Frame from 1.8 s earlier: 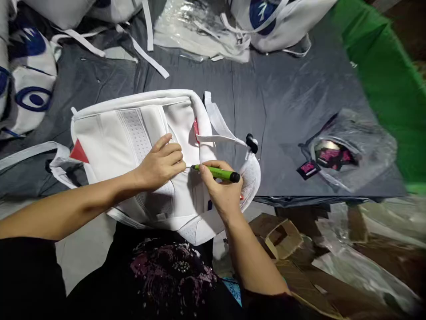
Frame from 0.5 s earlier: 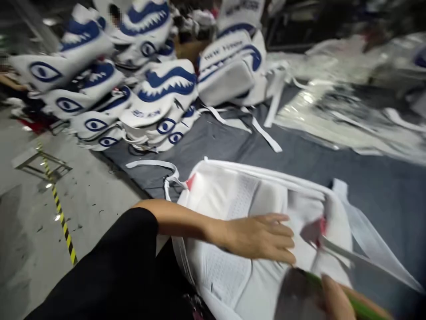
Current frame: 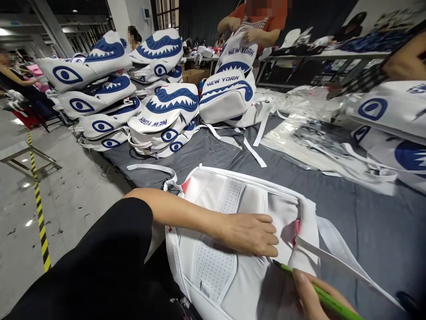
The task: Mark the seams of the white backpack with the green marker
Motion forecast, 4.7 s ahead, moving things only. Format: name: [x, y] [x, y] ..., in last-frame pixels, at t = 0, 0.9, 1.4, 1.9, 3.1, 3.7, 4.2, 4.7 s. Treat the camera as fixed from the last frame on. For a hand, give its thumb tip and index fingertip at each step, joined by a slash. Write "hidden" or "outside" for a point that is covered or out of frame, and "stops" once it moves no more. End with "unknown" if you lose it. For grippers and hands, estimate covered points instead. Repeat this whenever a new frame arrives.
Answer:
green marker: hidden outside [289, 308] [283, 276] [282, 275] stops
white shark-print backpack: [240, 244] outside [249, 310] [242, 281] [241, 275] [242, 276] [240, 273] [243, 284]
left hand: [270, 249]/[262, 251] [258, 249]/[297, 235] [250, 245]/[305, 237] [262, 241]/[296, 228] [270, 235]/[293, 226] [272, 236]/[294, 226] [269, 236]/[294, 226] [252, 236]/[292, 225]

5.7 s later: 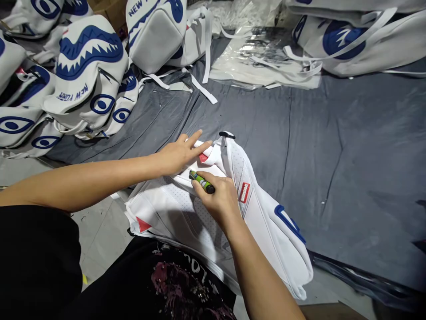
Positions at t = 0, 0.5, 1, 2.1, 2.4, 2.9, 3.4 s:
green marker: [202, 182] [198, 181] [192, 179] [196, 177] [197, 177] [319, 210] outside
white shark-print backpack: [213, 213] [208, 213] [195, 207] [197, 202] [198, 202] [197, 201] [195, 199]
left hand: [182, 159]/[209, 143] [179, 163]/[199, 135] stops
right hand: [195, 181]/[194, 174] [188, 175]/[188, 172] [185, 174]/[186, 171] [186, 175]/[186, 170] [185, 171]/[184, 168] outside outside

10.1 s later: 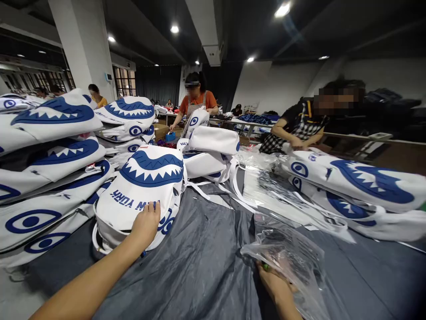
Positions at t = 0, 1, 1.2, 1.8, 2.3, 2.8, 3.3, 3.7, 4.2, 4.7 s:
white shark-print backpack: [143, 191] outside outside outside outside outside outside outside outside outside
left hand: [149, 216]/[156, 203] outside outside outside outside outside outside outside outside/[204, 303] outside

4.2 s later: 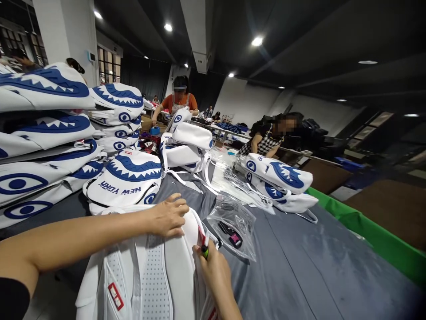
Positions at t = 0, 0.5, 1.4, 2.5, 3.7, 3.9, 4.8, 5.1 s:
green marker: [205, 251] [238, 292] [221, 291] [217, 275] [213, 277] [216, 273] [215, 279] [214, 277]
white shark-print backpack: [150, 267] [149, 265] [150, 254] [150, 266] [148, 268] [149, 267] [146, 254] [150, 271]
left hand: [184, 242]/[178, 230] [188, 262]/[185, 255] [188, 271]/[185, 272] [191, 275]/[187, 269] [190, 276]/[188, 270] [190, 275]/[188, 268] [188, 273]/[185, 270] [189, 279]/[187, 268]
right hand: [197, 244]/[198, 243] [253, 288]/[225, 266] [201, 269]/[202, 281] [199, 263]/[201, 276] [198, 262]/[200, 278] [198, 260]/[200, 275] [198, 267]/[199, 278] [198, 266]/[200, 281]

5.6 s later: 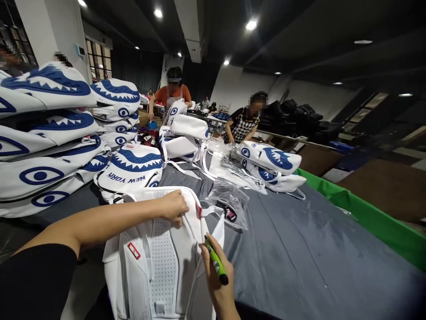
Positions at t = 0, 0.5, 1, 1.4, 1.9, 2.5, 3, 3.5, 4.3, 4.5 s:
green marker: [216, 260] [175, 273] [178, 275] [179, 267] [184, 260] [190, 222] [189, 222] [188, 225] [204, 236] [191, 229]
white shark-print backpack: [160, 253] [158, 310] [166, 282] [169, 273] [169, 273] [160, 257] [163, 266] [163, 267] [162, 263] [160, 262]
left hand: [180, 227]/[179, 216] [160, 246]/[157, 242] [174, 231]/[193, 200] [170, 236]/[192, 205] [179, 233]/[191, 204] [180, 228]/[187, 204] [168, 231]/[186, 203] [171, 230]/[187, 203] [177, 223]/[185, 203] [177, 222]/[185, 203]
right hand: [203, 246]/[204, 237] [171, 254]/[164, 240] [170, 258]/[166, 246] [172, 253]/[168, 241] [179, 243]/[177, 231] [188, 230]/[190, 210] [185, 231]/[190, 212] [183, 231]/[190, 212] [194, 229]/[196, 224] [187, 231]/[186, 229]

